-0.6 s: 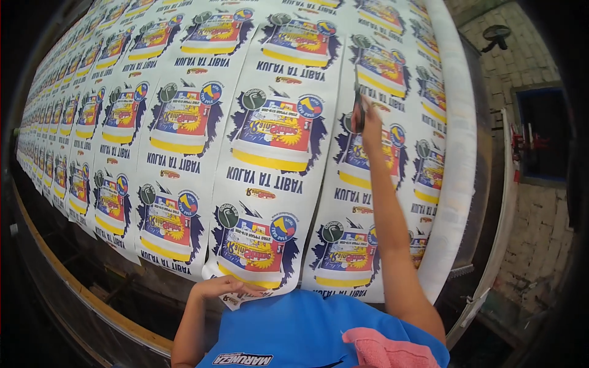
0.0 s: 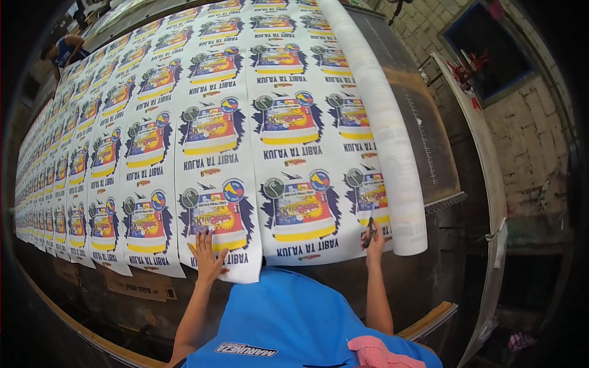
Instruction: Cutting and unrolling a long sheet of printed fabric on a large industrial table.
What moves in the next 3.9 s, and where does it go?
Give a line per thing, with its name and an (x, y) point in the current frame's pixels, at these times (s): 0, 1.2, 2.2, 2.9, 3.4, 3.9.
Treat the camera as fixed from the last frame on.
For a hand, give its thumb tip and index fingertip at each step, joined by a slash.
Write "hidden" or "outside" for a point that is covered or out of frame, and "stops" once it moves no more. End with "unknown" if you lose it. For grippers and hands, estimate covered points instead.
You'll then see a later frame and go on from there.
black-handled scissors: (371, 228) (358, 266) (355, 243) (338, 147) (307, 88) (305, 63)
printed white fabric sheet: (253, 133) (253, 133) (281, 131) (285, 123) (274, 122) (271, 129)
left hand: (228, 251)/(212, 231) (337, 265)/(343, 242) (329, 262)/(344, 248) (337, 255)/(343, 248) (328, 253)/(323, 245) (319, 255)/(318, 253)
right hand: (369, 229)/(373, 221) (356, 273)/(356, 260) (353, 249)/(353, 234) (336, 149)/(335, 139) (313, 89)/(311, 82) (308, 64)/(307, 58)

